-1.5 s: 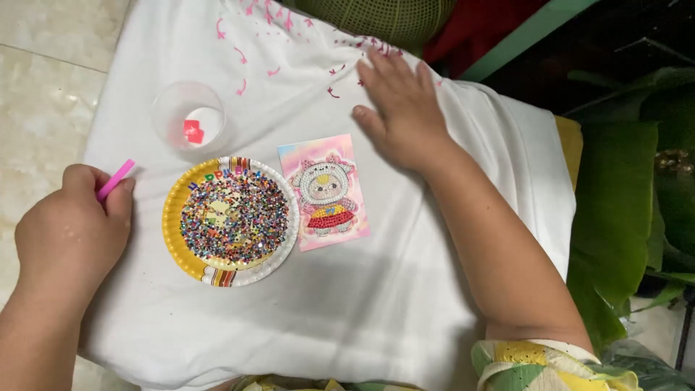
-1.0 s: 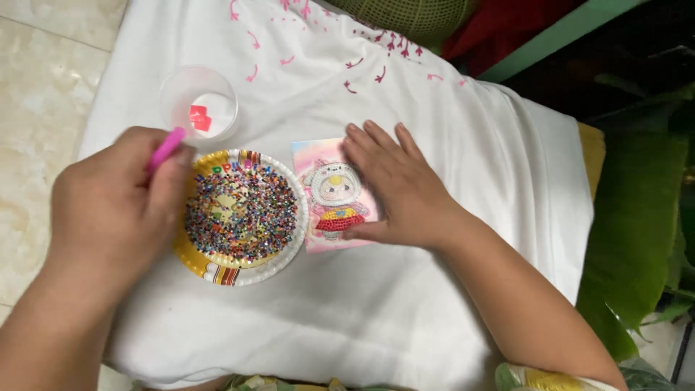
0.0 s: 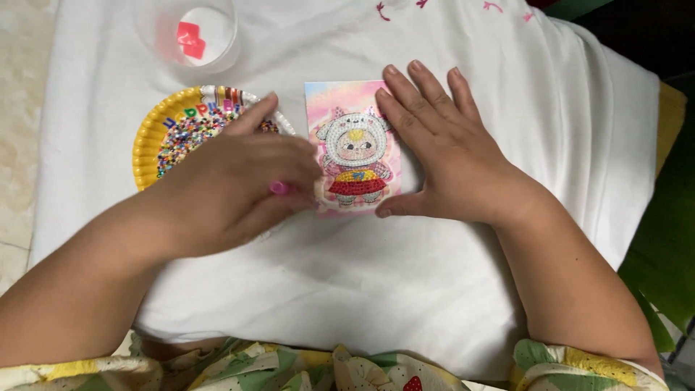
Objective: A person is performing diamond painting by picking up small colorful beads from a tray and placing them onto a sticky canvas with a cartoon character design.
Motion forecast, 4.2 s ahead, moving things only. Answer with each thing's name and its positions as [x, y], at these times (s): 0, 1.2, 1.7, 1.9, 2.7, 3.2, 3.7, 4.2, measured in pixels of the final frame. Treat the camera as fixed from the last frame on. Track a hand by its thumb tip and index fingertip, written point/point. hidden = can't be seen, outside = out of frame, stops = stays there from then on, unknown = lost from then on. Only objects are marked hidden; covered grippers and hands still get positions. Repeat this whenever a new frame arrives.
pink diamond painting pen: [285, 189] [233, 152] [235, 147] [236, 148] [240, 151] [223, 140] [331, 136] [327, 131]
left hand: [309, 195]/[303, 202] [257, 172]/[251, 163] [256, 167]/[250, 165] [257, 167]/[251, 166] [262, 171]/[256, 165] [250, 156]/[247, 148] [345, 161]/[340, 147] [343, 153]/[337, 143]

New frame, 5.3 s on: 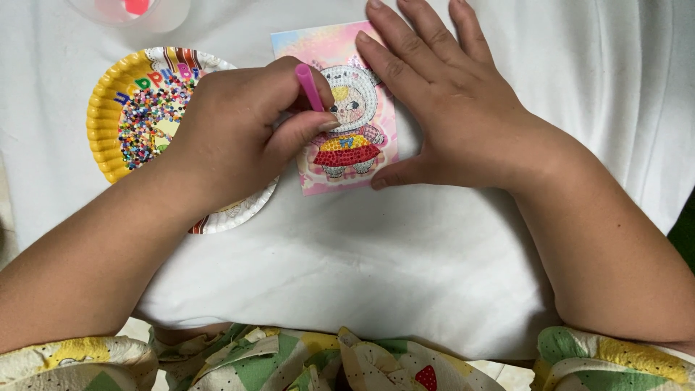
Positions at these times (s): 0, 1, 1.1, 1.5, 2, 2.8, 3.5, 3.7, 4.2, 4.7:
pink diamond painting pen: [312, 91] outside [59, 28] [201, 120] [211, 121] [286, 109] [294, 111] [292, 109] [143, 126] [164, 124]
left hand: [329, 118]/[319, 108] [183, 35]/outside [160, 66]/[118, 26] [233, 145]/[219, 132] [243, 146]/[226, 136] [319, 133]/[306, 121] [325, 133]/[312, 122] [323, 133]/[312, 120] [192, 143]/[180, 128] [206, 136]/[195, 128]

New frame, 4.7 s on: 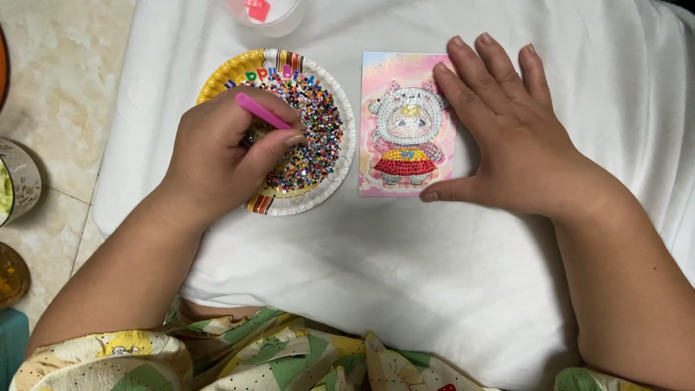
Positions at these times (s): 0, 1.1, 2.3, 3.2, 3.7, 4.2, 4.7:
pink diamond painting pen: [267, 114] [310, 123] [250, 76] [242, 73] [237, 75] [249, 81] [237, 75]
left hand: [298, 130]/[290, 122] [346, 144]/[338, 127] [284, 95]/[267, 82] [272, 89]/[262, 79] [274, 87]/[259, 79] [282, 98]/[269, 86] [274, 90]/[261, 79]

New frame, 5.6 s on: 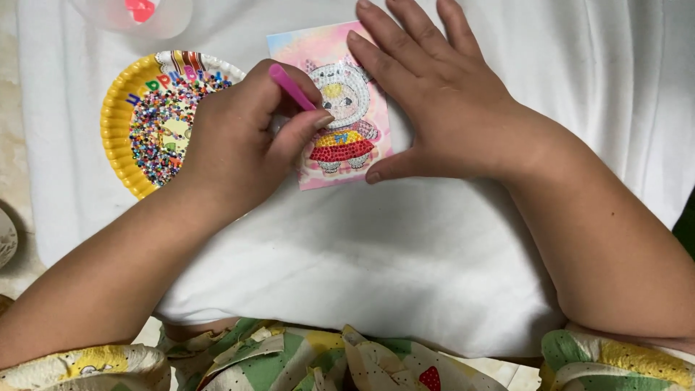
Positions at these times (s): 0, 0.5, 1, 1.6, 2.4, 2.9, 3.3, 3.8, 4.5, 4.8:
pink diamond painting pen: [294, 90] [302, 95] [190, 36] [176, 101] [9, 73] [55, 70] [104, 73] [101, 67] [89, 61] [105, 65]
pink cartoon character canvas card: [331, 104] [331, 104] [331, 104] [331, 104] [331, 104] [325, 107] [322, 155] [326, 154] stops
left hand: [324, 115]/[308, 107] [324, 118]/[311, 110] [248, 66]/[224, 44] [196, 109]/[208, 124] [65, 83]/[63, 72] [89, 81]/[101, 76] [137, 84]/[139, 78] [140, 76]/[133, 71] [131, 70]/[123, 62] [143, 72]/[135, 67]
right hand: [370, 182]/[354, 40] [372, 180]/[353, 39] [376, 183]/[353, 37] [372, 178]/[350, 36] [370, 174]/[342, 32] [367, 199]/[328, 59] [369, 211]/[314, 89] [372, 216]/[311, 82] stops

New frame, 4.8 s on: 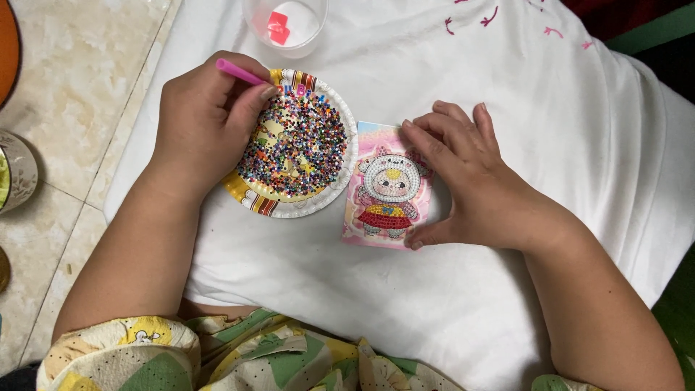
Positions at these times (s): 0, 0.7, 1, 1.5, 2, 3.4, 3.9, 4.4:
pink diamond painting pen: [244, 75] [232, 70] [218, 62] [212, 67] [207, 62] [244, 83] [218, 72] [237, 92]
left hand: [269, 87]/[265, 82] [260, 79]/[261, 76] [249, 73]/[245, 72] [242, 81]/[234, 83] [242, 78]/[235, 73] [272, 108]/[265, 95] [248, 99]/[239, 92] [261, 115]/[252, 108]

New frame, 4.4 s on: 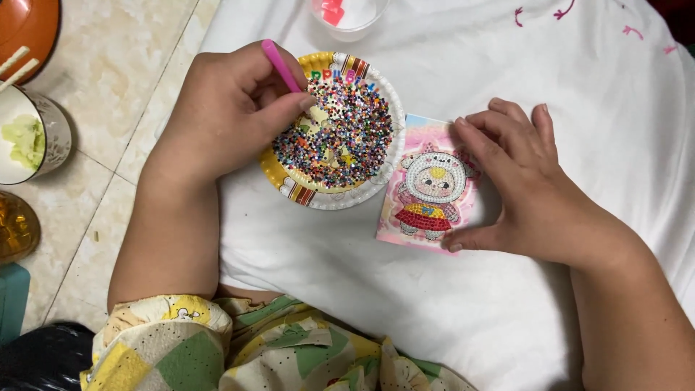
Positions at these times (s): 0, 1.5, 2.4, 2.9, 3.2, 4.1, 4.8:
pink diamond painting pen: [286, 74] [276, 62] [325, 108] [297, 82] [299, 78] [347, 127] [292, 69]
left hand: [307, 100]/[300, 92] [305, 67]/[324, 72] [344, 119]/[339, 142] [317, 80]/[330, 95] [322, 83]/[326, 96] [363, 126]/[384, 136] [311, 67]/[316, 77]

